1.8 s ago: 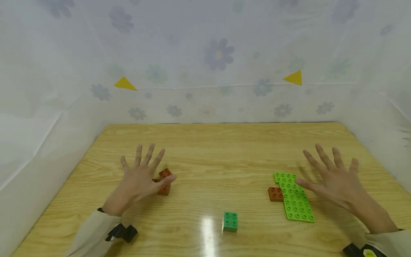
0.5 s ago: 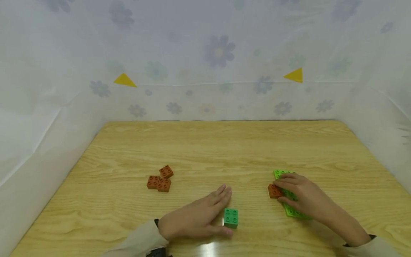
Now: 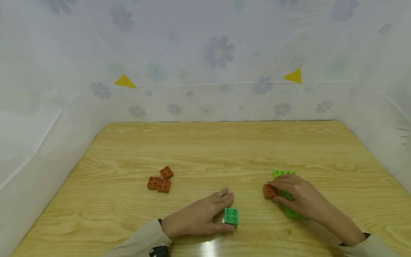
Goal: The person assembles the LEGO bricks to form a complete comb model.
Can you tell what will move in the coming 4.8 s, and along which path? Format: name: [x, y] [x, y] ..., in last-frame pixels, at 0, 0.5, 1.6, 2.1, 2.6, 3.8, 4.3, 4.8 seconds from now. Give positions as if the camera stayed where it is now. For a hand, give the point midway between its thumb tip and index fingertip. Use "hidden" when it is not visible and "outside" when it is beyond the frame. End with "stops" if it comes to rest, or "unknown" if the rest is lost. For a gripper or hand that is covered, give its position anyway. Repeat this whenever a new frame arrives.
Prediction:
dark green square brick: [231, 217] [226, 206] [224, 208] hidden hidden hidden hidden hidden
brown square brick: [270, 191] [256, 190] [230, 201] stops
left hand: [235, 210] [230, 200] [232, 199] unknown
right hand: [272, 194] [258, 190] [232, 203] stops

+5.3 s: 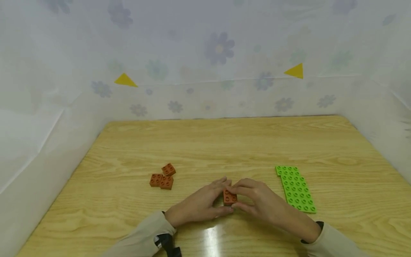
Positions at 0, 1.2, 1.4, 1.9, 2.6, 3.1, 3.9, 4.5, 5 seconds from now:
lime green rectangular plate: [287, 171] [288, 165] [290, 165] [292, 164] [279, 164] [267, 170] [250, 181] [240, 191] [236, 192]
right hand: [231, 199] [293, 169] [295, 170] [295, 165] [282, 167] [270, 173] [254, 182] [243, 192] [239, 194]

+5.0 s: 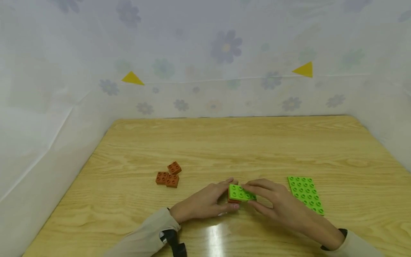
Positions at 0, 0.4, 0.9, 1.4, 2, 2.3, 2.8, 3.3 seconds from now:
left hand: [243, 196] [242, 194] [233, 201] [233, 204] [232, 204] [233, 202] [232, 201] [219, 193]

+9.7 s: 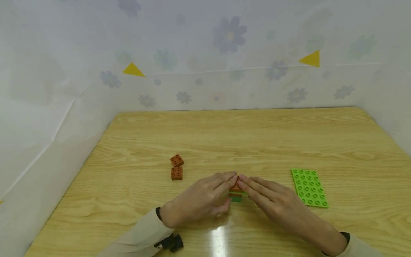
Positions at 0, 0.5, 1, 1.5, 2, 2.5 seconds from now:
left hand: [237, 189] [238, 189] [238, 186] [238, 179] [237, 177] unknown

